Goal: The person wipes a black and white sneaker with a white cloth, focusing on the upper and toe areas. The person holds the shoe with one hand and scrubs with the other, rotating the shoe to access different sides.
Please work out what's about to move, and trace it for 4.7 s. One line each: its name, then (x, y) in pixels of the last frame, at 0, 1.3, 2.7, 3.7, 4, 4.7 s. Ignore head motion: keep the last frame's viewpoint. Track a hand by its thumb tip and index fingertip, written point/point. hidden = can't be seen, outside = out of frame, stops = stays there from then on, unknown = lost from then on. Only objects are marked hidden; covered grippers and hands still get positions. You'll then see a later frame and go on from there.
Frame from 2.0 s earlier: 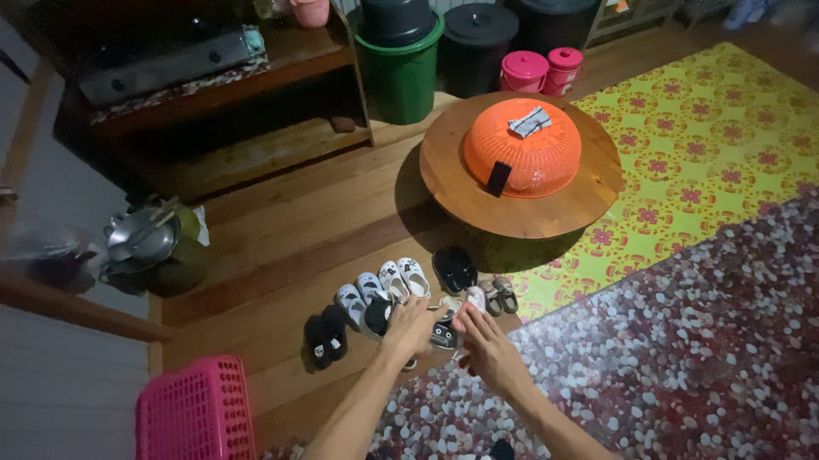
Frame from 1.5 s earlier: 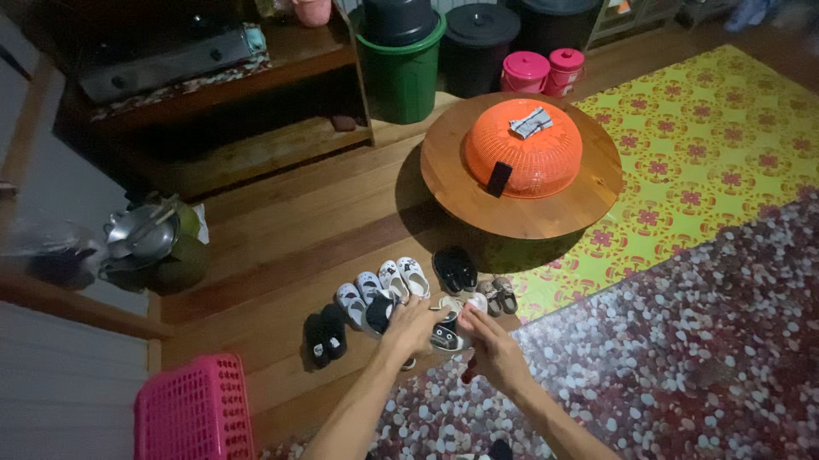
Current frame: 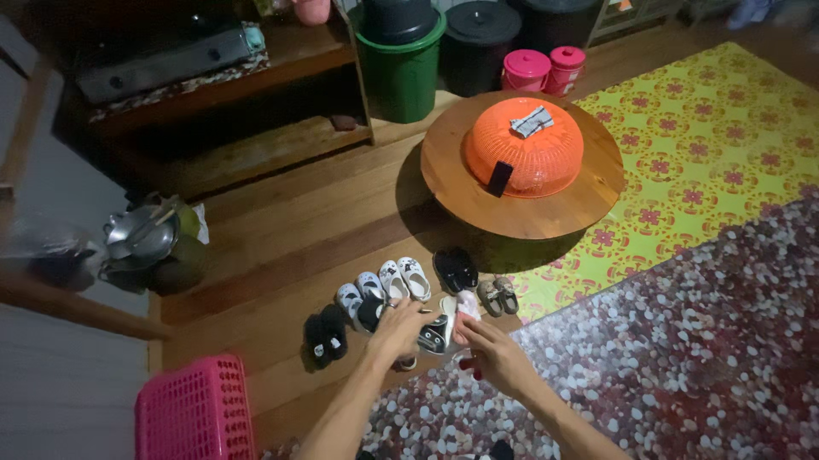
black and white sneaker: (409, 326) (410, 317) (425, 329) stops
left hand: (409, 349)/(439, 314) (420, 340)/(435, 290) (452, 327)/(438, 315) (451, 338)/(432, 306) (450, 350)/(436, 304) (448, 355)/(439, 297)
right hand: (470, 357)/(457, 322) (470, 330)/(460, 300) (464, 326)/(458, 296) (475, 329)/(461, 299) (484, 323)/(474, 289) (479, 334)/(475, 299)

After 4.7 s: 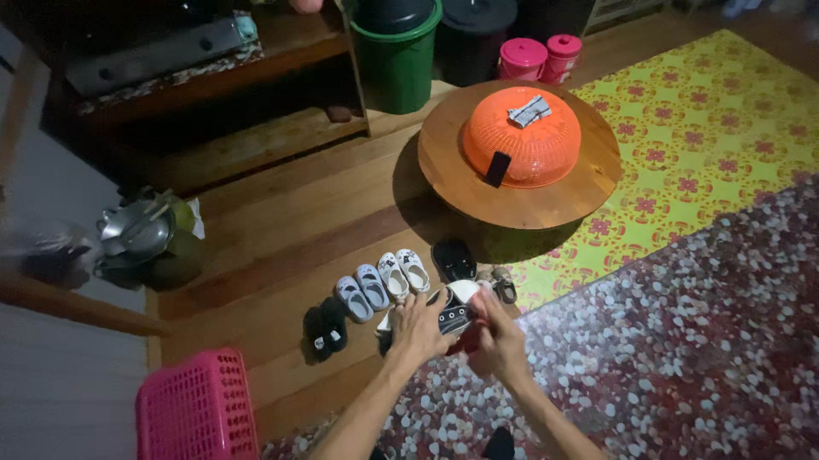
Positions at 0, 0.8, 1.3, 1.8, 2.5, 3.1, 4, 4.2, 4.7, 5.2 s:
black and white sneaker: (430, 322) (429, 312) (429, 310) (426, 311) (429, 317) (424, 309) (426, 327) (420, 316) (416, 311) (424, 323)
white and pink cloth: (479, 310) (479, 305) (480, 300) (483, 293) (481, 288) (480, 294) (474, 293) (478, 283) (478, 283) (474, 289)
left hand: (453, 344)/(442, 287) (451, 338)/(442, 281) (448, 335)/(444, 281) (440, 330)/(451, 282) (434, 334)/(459, 296) (426, 326)/(453, 291) (442, 346)/(456, 307) (434, 337)/(448, 291) (427, 330)/(441, 285) (432, 342)/(456, 303)
right hand: (483, 323)/(479, 288) (486, 314)/(482, 287) (490, 317)/(481, 286) (490, 318)/(481, 284) (490, 312)/(478, 281) (494, 310)/(480, 288) (475, 316)/(472, 296) stops

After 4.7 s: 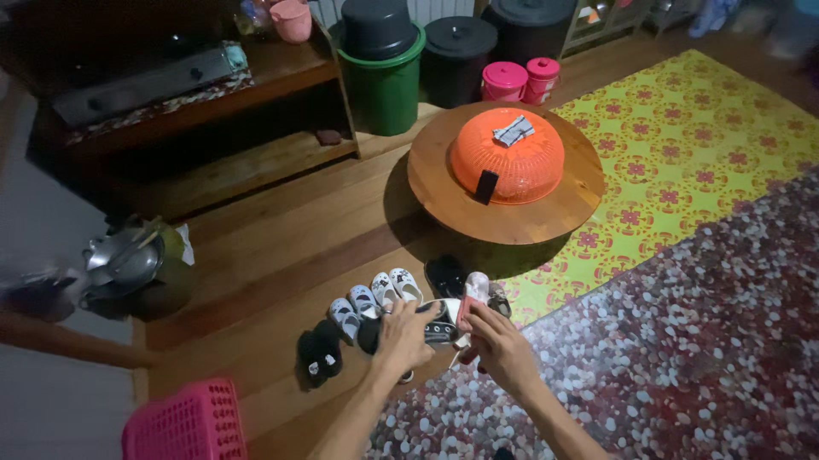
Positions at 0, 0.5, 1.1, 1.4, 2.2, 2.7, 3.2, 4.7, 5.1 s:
black and white sneaker: (413, 332) (422, 344) (412, 336) (412, 342) (407, 345) (407, 345) (408, 342) (427, 354) (427, 352)
white and pink cloth: (473, 302) (470, 308) (463, 308) (462, 315) (465, 325) (478, 323) (467, 321) (472, 340) (473, 333)
left hand: (425, 352)/(437, 305) (430, 364)/(453, 323) (416, 353)/(444, 318) (417, 370)/(443, 326) (413, 377)/(437, 330) (408, 376)/(431, 330) (409, 361)/(438, 325) (448, 369)/(437, 329) (450, 375)/(436, 328)
right hand: (474, 332)/(468, 313) (472, 335)/(469, 316) (478, 348)/(465, 327) (475, 354)/(459, 329) (479, 359)/(462, 339) (481, 352)/(470, 333) (475, 346)/(464, 326) (475, 342)/(471, 316) (476, 340)/(474, 315)

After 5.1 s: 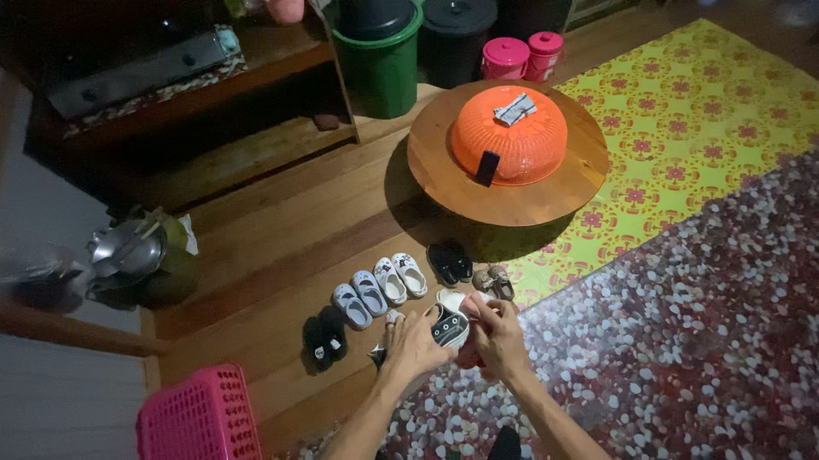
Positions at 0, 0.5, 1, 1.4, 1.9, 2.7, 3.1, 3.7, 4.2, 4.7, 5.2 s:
black and white sneaker: (426, 336) (418, 338) (414, 340) (415, 341) (421, 346) (416, 338) (419, 346) (418, 355) (415, 345) (416, 355) (418, 352)
left hand: (449, 358)/(434, 313) (440, 356)/(437, 313) (425, 352)/(438, 314) (423, 357)/(444, 321) (422, 359)/(450, 330) (413, 357)/(443, 321) (442, 371)/(434, 329) (441, 356)/(430, 349) (440, 370)/(428, 326) (431, 373)/(438, 328) (431, 367)/(440, 321)
right hand: (475, 324)/(472, 298) (469, 340)/(465, 314) (467, 353)/(461, 318) (469, 349)/(461, 320) (467, 329)/(464, 313) (477, 323)/(465, 315) (476, 328)/(465, 304) (468, 341)/(457, 315) (472, 340)/(463, 318) (468, 346)/(458, 320) (464, 345)/(456, 321)

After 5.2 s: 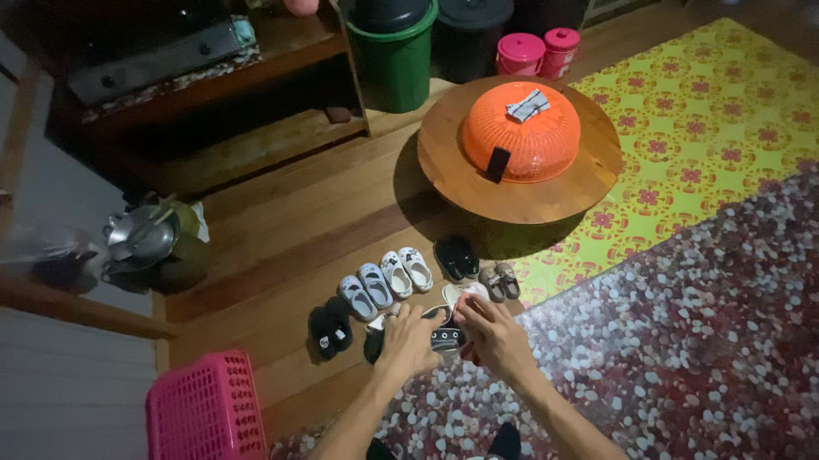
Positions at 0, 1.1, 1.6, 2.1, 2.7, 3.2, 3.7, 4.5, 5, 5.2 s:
black and white sneaker: (420, 341) (410, 333) (412, 335) (412, 334) (413, 331) (410, 329) (407, 327) (409, 329) (415, 334) (411, 326)
white and pink cloth: (468, 307) (465, 300) (466, 295) (464, 293) (461, 301) (460, 301) (468, 302) (466, 303) (457, 307) (473, 325)
left hand: (433, 356)/(443, 311) (432, 354)/(424, 307) (430, 353)/(435, 307) (429, 360)/(439, 311) (420, 358)/(444, 316) (417, 353)/(440, 314) (413, 353)/(436, 310) (416, 351)/(441, 315) (414, 350)/(447, 323) (418, 357)/(441, 320)
right hand: (466, 336)/(459, 312) (464, 341)/(460, 316) (471, 334)/(459, 313) (478, 332)/(461, 312) (475, 353)/(459, 325) (478, 340)/(461, 321) (476, 336)/(464, 319) (478, 338)/(464, 316) (473, 334)/(459, 315) (482, 329)/(467, 315)

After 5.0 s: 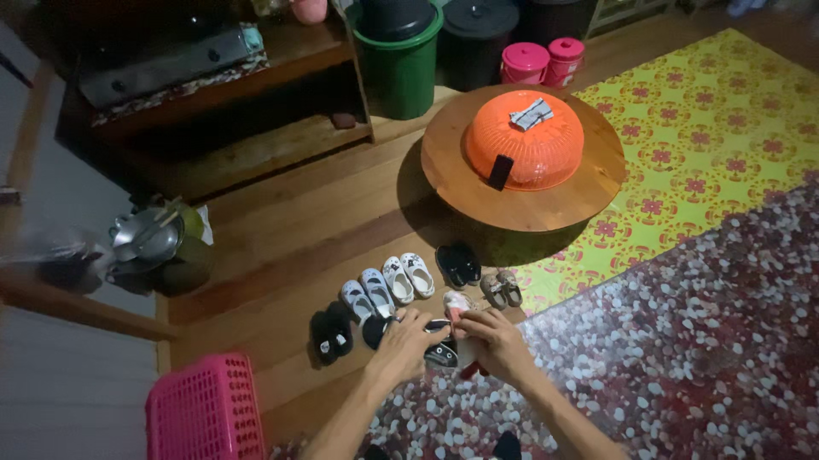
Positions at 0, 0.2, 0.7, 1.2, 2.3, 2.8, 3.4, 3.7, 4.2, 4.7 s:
black and white sneaker: (416, 340) (412, 332) (415, 329) (420, 330) (411, 331) (409, 334) (404, 340) (402, 350) (403, 351) (417, 347)
white and pink cloth: (458, 314) (474, 333) (476, 335) (462, 316) (461, 299) (458, 299) (460, 297) (460, 300) (462, 294) (478, 321)
left hand: (414, 357)/(447, 330) (418, 363)/(441, 327) (415, 351)/(446, 327) (416, 351)/(450, 325) (427, 358)/(438, 312) (423, 359)/(436, 314) (423, 356)/(434, 322) (422, 351)/(427, 331) (425, 345)/(432, 337) (438, 354)/(440, 330)
right hand: (474, 342)/(460, 322) (483, 337)/(468, 322) (483, 333)/(469, 319) (478, 327)/(464, 310) (471, 334)/(457, 312) (473, 334)/(457, 313) (473, 333)/(457, 314) (472, 338)/(455, 316) (470, 340)/(456, 317) (491, 322)/(484, 306)

